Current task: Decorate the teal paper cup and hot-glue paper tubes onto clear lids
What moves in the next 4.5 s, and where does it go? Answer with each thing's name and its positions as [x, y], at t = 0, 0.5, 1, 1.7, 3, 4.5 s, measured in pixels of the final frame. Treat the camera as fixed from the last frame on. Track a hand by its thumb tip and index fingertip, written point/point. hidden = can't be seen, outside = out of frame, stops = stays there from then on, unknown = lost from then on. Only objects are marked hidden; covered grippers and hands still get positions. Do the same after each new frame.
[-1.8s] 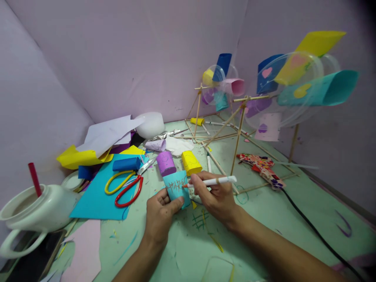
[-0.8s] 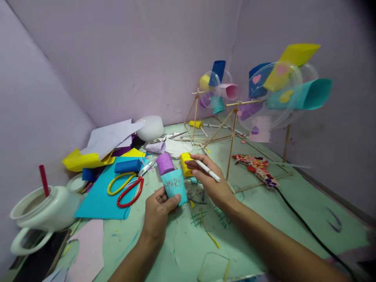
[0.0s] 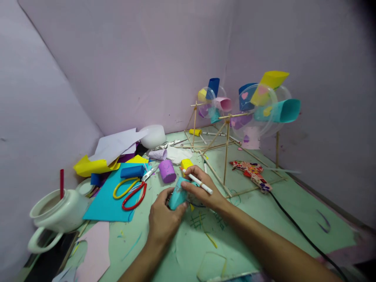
teal paper cup: [179, 193] [180, 193] [181, 192] [181, 190] [175, 188] [178, 183]
white marker with red tip: [199, 182] [200, 183] [202, 178] [202, 178] [203, 175] [209, 176]
left hand: [185, 201]/[178, 189] [186, 202]/[185, 195] [189, 204]/[185, 197] [188, 202]/[185, 196] [186, 197]/[179, 195] [183, 194]/[183, 190]
right hand: [182, 185]/[186, 176] [186, 184]/[188, 177] [189, 177]/[189, 174] [188, 180]/[190, 174] [188, 177]/[186, 184] [192, 176]/[189, 183]

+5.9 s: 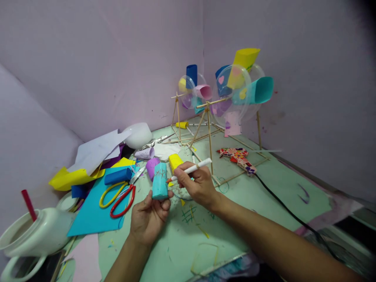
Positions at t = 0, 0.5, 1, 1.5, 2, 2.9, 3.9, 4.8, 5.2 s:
teal paper cup: [160, 182] [158, 180] [161, 180] [161, 181] [162, 181] [166, 185] [171, 185] [161, 181] [161, 182]
white marker with red tip: [191, 169] [190, 170] [189, 174] [186, 177] [191, 172] [186, 183] [190, 173] [187, 177] [187, 178]
left hand: [157, 189]/[165, 185] [156, 190]/[163, 186] [159, 189]/[165, 188] [166, 191]/[167, 186] [168, 192]/[169, 188] [178, 194]/[166, 185] [178, 199]/[165, 183] [158, 189]/[162, 187] [162, 191]/[164, 187]
right hand: [176, 171]/[175, 180] [175, 172]/[175, 181] [174, 175]/[173, 183] [173, 180]/[172, 187] [176, 174]/[175, 182] [170, 188]/[169, 195] [174, 177]/[175, 171] [170, 183]/[169, 192] [171, 183]/[168, 190]

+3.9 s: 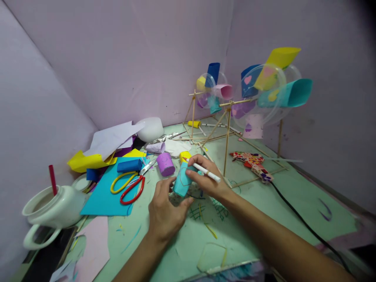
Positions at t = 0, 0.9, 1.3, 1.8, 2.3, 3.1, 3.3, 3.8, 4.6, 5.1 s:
teal paper cup: [183, 180] [172, 175] [174, 176] [175, 177] [174, 174] [178, 177] [181, 179] [178, 177] [175, 181] [172, 183]
white marker with red tip: [204, 171] [203, 174] [202, 175] [201, 177] [200, 176] [219, 158] [214, 161] [222, 157] [217, 162] [215, 162]
left hand: [189, 194]/[177, 178] [169, 183]/[173, 181] [174, 184]/[175, 181] [182, 187]/[176, 179] [178, 182]/[174, 178] [177, 183]/[180, 184] [181, 184]/[184, 186] [178, 183]/[180, 183] [176, 189]/[180, 182] [176, 193]/[177, 185]
right hand: [188, 172]/[189, 167] [185, 177]/[183, 186] [186, 178]/[182, 184] [186, 178]/[183, 185] [186, 178]/[184, 187] [204, 156]/[200, 162] [199, 159]/[196, 165] [208, 153]/[203, 160] [205, 159]/[202, 167] [202, 159]/[200, 167]

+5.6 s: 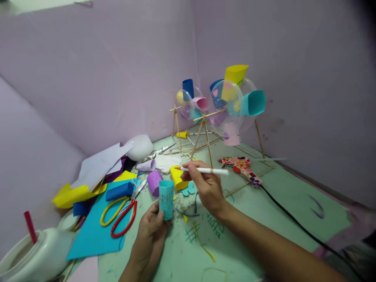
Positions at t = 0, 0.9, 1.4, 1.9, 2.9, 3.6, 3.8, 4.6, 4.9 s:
teal paper cup: [166, 200] [167, 203] [165, 205] [167, 207] [167, 208] [172, 210] [171, 217] [141, 191] [140, 183]
white marker with red tip: [203, 170] [195, 190] [193, 188] [195, 192] [198, 188] [189, 189] [186, 193] [188, 177] [185, 180]
yellow paper tube: [179, 177] [179, 177] [179, 177] [179, 177] [179, 177] [179, 177] [179, 177] [177, 180] [170, 182]
left hand: [166, 209]/[170, 198] [174, 214]/[166, 198] [174, 214]/[169, 199] [176, 215]/[166, 204] [173, 215]/[164, 204] [172, 219]/[177, 204] [177, 230]/[182, 211] [146, 200]/[138, 192] [150, 200]/[141, 188]
right hand: [190, 166]/[183, 168] [179, 188]/[174, 195] [179, 188]/[175, 196] [176, 191]/[171, 197] [181, 183]/[174, 178] [174, 191]/[175, 187] [171, 198]/[171, 190] [182, 186]/[180, 169] [180, 188]/[176, 172]

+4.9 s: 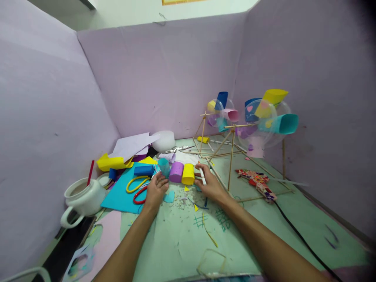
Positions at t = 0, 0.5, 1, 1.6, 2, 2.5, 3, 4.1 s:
teal paper cup: [163, 167] [159, 169] [158, 164] [157, 158] stops
white marker with red tip: [202, 175] [201, 175] [190, 162] [206, 159] [223, 168] [255, 185] [240, 176] [241, 175]
white marker with green tip: hidden hidden [210, 173] [226, 181] [238, 187] [257, 195] [241, 185] [242, 190]
purple paper tube: [176, 172] [176, 172] [174, 159] stops
yellow paper tube: [188, 174] [187, 173] [182, 163] [167, 172] stops
teal paper heart cutouts: [201, 188] [201, 188] [201, 188] [201, 188] [201, 188] [201, 188] [201, 188] [193, 191]
right hand: [196, 181]/[195, 166] [195, 183]/[196, 167] [184, 170]/[186, 157] [211, 176]/[203, 173] [212, 175]/[204, 168] [257, 199]/[243, 188] [246, 185]/[238, 172] [197, 181]/[191, 183]

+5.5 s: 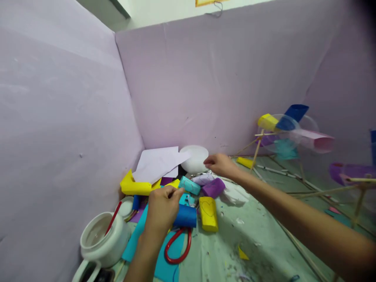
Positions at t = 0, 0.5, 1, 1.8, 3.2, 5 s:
clear plastic lid: hidden hidden hidden [194, 157] outside [236, 277]
left hand: [182, 190]/[181, 200] [166, 184]/[164, 180] [166, 184]/[162, 180] [169, 183]/[165, 179] outside [212, 272]/outside

